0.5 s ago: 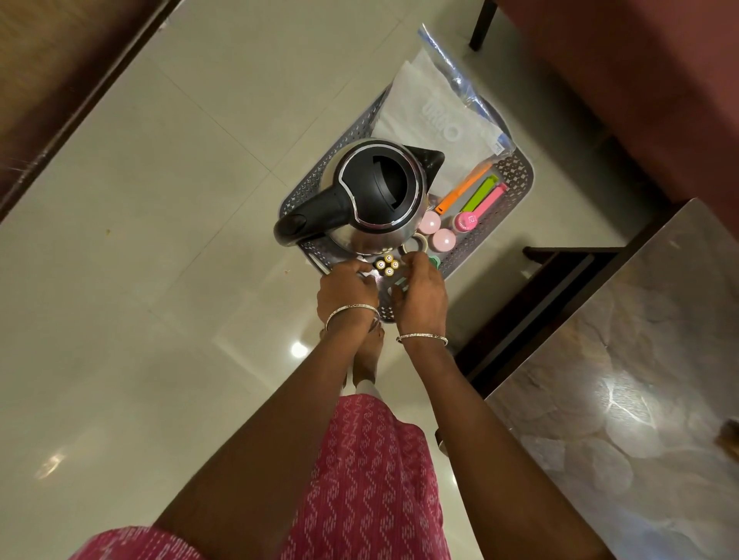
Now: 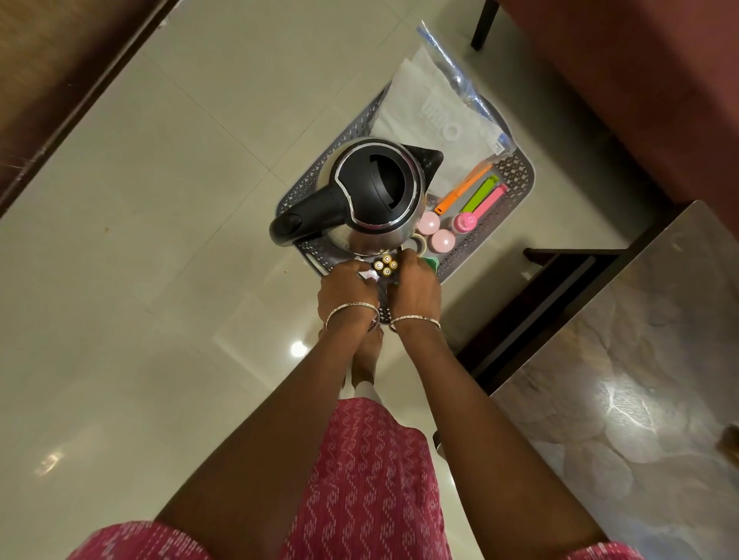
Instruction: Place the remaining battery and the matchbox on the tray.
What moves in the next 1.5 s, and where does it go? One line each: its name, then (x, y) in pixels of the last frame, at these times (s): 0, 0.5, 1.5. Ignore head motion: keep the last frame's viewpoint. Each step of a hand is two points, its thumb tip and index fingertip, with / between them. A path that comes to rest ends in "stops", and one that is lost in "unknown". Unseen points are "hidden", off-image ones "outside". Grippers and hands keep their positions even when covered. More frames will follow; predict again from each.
small white matchbox: (368, 275) (369, 273) (369, 291)
left hand: (373, 273)/(369, 263) (374, 271)/(373, 262) (394, 330)/(395, 319)
right hand: (398, 276)/(403, 258) (401, 269)/(403, 258) (434, 334)/(435, 319)

